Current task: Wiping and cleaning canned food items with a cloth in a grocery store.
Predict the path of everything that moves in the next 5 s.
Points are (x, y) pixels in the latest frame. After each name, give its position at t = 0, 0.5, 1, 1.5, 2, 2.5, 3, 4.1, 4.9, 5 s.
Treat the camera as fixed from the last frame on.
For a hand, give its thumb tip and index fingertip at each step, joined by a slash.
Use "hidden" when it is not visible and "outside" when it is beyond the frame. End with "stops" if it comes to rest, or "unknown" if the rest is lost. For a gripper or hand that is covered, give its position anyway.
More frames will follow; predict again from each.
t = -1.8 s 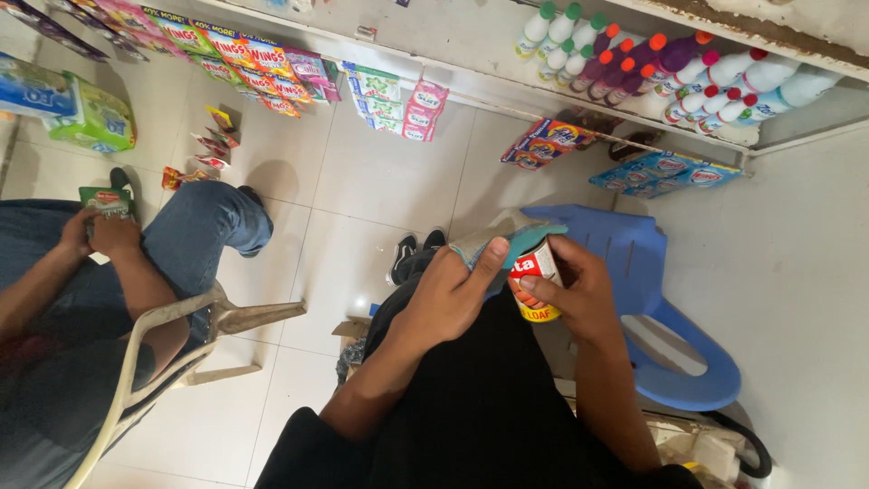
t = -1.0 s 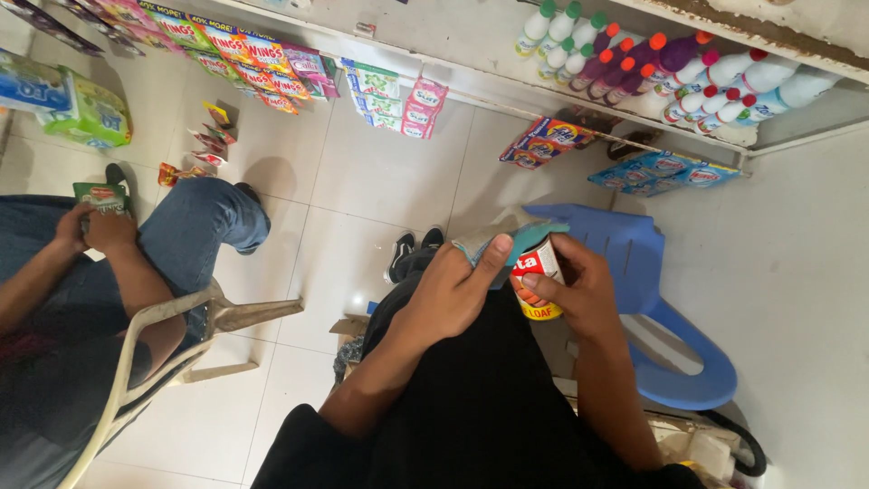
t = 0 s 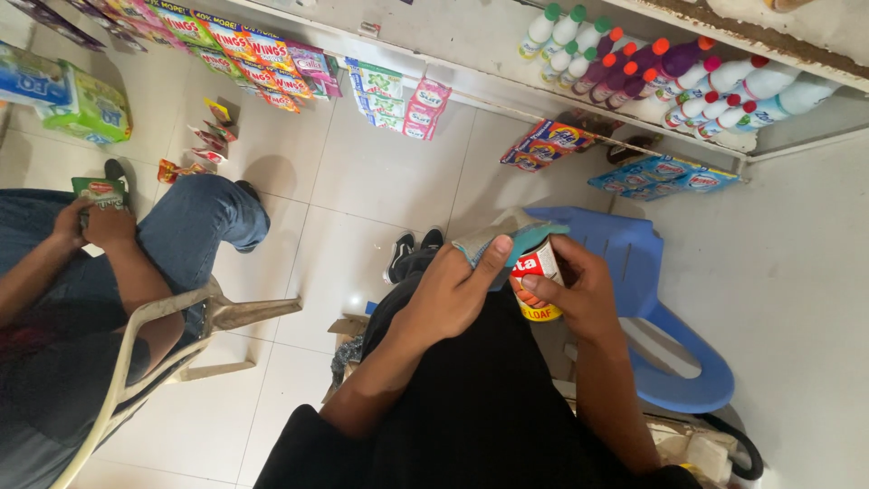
red and yellow Fiesta beef loaf can: (535, 280) (534, 279) (530, 284) (559, 236) (544, 241) (566, 237) (559, 235) (559, 241) (553, 241) (554, 230)
teal and grey cleaning cloth: (508, 235) (508, 236) (510, 235) (513, 229) (494, 216) (506, 214) (505, 216) (503, 219) (500, 214) (499, 213)
left hand: (513, 234)/(476, 297) (511, 242)/(498, 286) (511, 247)/(490, 292) (507, 243)/(522, 254) (483, 233)/(497, 270) (493, 238)/(512, 259) (499, 239)/(494, 291) (493, 236)/(491, 290) (491, 225)/(505, 265) (484, 232)/(496, 274)
right hand: (523, 285)/(529, 251) (519, 285)/(527, 251) (515, 288)/(525, 251) (556, 256)/(595, 215) (533, 263)/(584, 221) (552, 258)/(600, 217) (549, 257)/(591, 218) (547, 264)/(593, 222) (544, 260)/(589, 218) (542, 251)/(590, 211)

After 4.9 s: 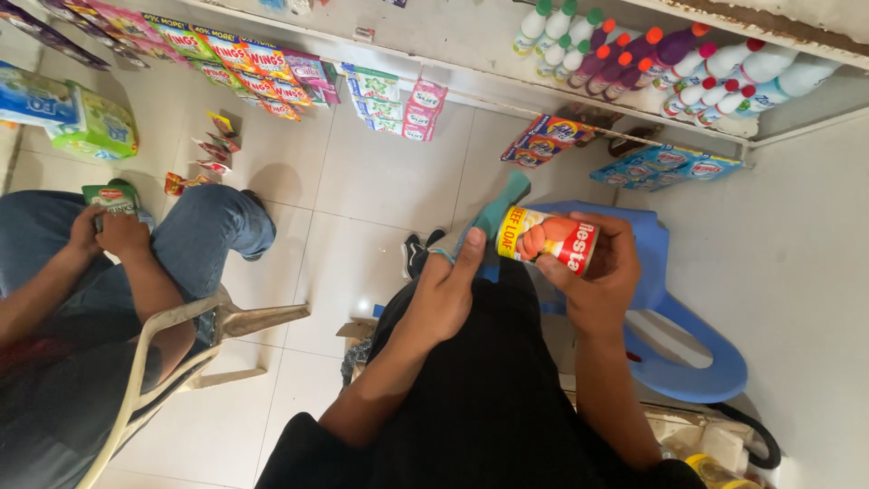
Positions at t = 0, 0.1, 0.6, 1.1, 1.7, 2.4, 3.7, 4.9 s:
red and yellow Fiesta beef loaf can: (547, 240) (548, 230) (546, 223) (547, 237) (544, 223) (542, 224) (547, 226) (537, 234)
left hand: (483, 228)/(499, 267) (476, 234)/(491, 276) (502, 252)/(500, 233) (515, 259)/(520, 267) (502, 253)/(521, 242) (510, 253)/(522, 263) (530, 243)/(526, 258) (511, 239)/(522, 271)
right hand: (538, 260)/(582, 217) (535, 251)/(583, 210) (516, 238)/(573, 193) (533, 245)/(576, 199) (517, 243)/(567, 188) (513, 231)/(556, 179) (514, 256)/(550, 206) (517, 267)/(550, 211)

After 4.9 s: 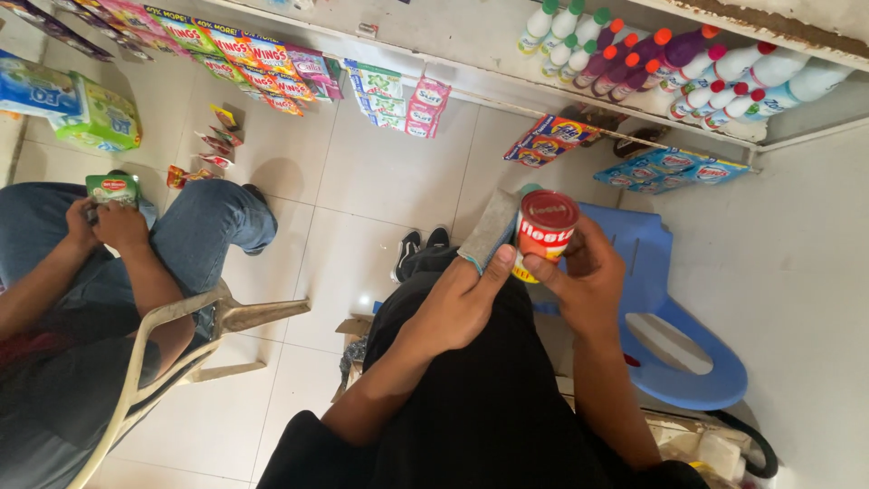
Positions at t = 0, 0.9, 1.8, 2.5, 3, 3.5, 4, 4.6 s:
red and yellow Fiesta beef loaf can: (543, 234) (533, 228) (515, 226) (507, 240) (514, 243) (513, 235) (516, 233) (528, 227)
teal and grey cleaning cloth: (494, 228) (486, 221) (481, 202) (493, 197) (491, 209) (488, 203) (480, 205) (491, 211)
left hand: (518, 239)/(528, 272) (503, 238)/(521, 246) (479, 236)/(487, 287) (492, 223)/(507, 271) (509, 227)/(501, 298) (505, 233)/(496, 306) (500, 224)/(517, 274) (510, 229)/(529, 271)
right hand: (522, 267)/(556, 211) (511, 258)/(543, 203) (481, 258)/(521, 210) (471, 279)/(521, 217) (497, 273)/(545, 208) (489, 273)/(527, 209) (484, 271)/(521, 207) (493, 262)/(537, 206)

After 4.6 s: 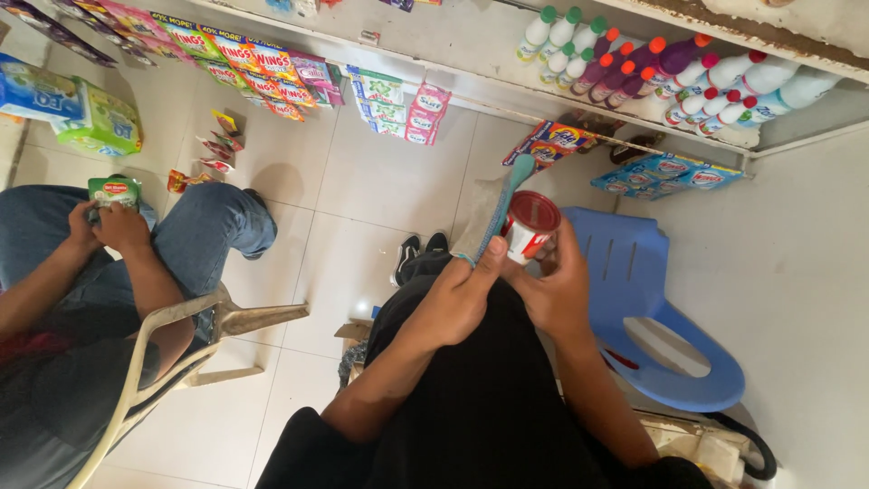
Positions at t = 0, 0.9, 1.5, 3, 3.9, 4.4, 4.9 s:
red and yellow Fiesta beef loaf can: (527, 228) (541, 222) (539, 238) (565, 236) (573, 227) (556, 230) (546, 234)
teal and grey cleaning cloth: (490, 212) (504, 212) (506, 210) (512, 203) (504, 216) (519, 221) (507, 218)
left hand: (509, 229)/(528, 271) (533, 227)/(532, 279) (517, 235)/(536, 260) (506, 242)/(521, 255) (520, 247)/(526, 245) (522, 265)/(532, 241) (524, 261)/(531, 223)
right hand: (492, 263)/(536, 207) (506, 254)/(551, 198) (507, 269)/(546, 217) (537, 244)/(599, 214) (544, 243)/(612, 205) (523, 253)/(571, 199) (540, 254)/(560, 198)

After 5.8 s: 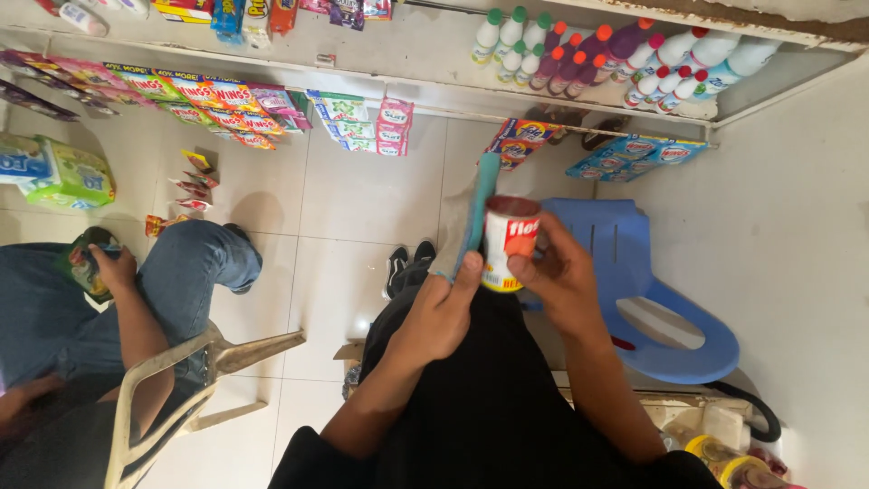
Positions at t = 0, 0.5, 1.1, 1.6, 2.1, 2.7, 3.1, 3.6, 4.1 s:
red and yellow Fiesta beef loaf can: (509, 243) (508, 242) (485, 246) (484, 248) (493, 248) (502, 251) (519, 248) (514, 252) (539, 255)
teal and grey cleaning cloth: (468, 217) (465, 228) (463, 208) (461, 212) (465, 213) (478, 206) (496, 210) (483, 217) (489, 235)
left hand: (482, 248)/(499, 284) (491, 263)/(499, 251) (500, 276)/(492, 242) (504, 268)/(496, 235) (511, 270)/(506, 243) (502, 241)/(520, 278) (512, 253)/(513, 294) (504, 259)/(505, 316) (494, 277)/(507, 275)
right hand: (507, 265)/(522, 209) (500, 279)/(525, 213) (496, 303)/(510, 221) unknown

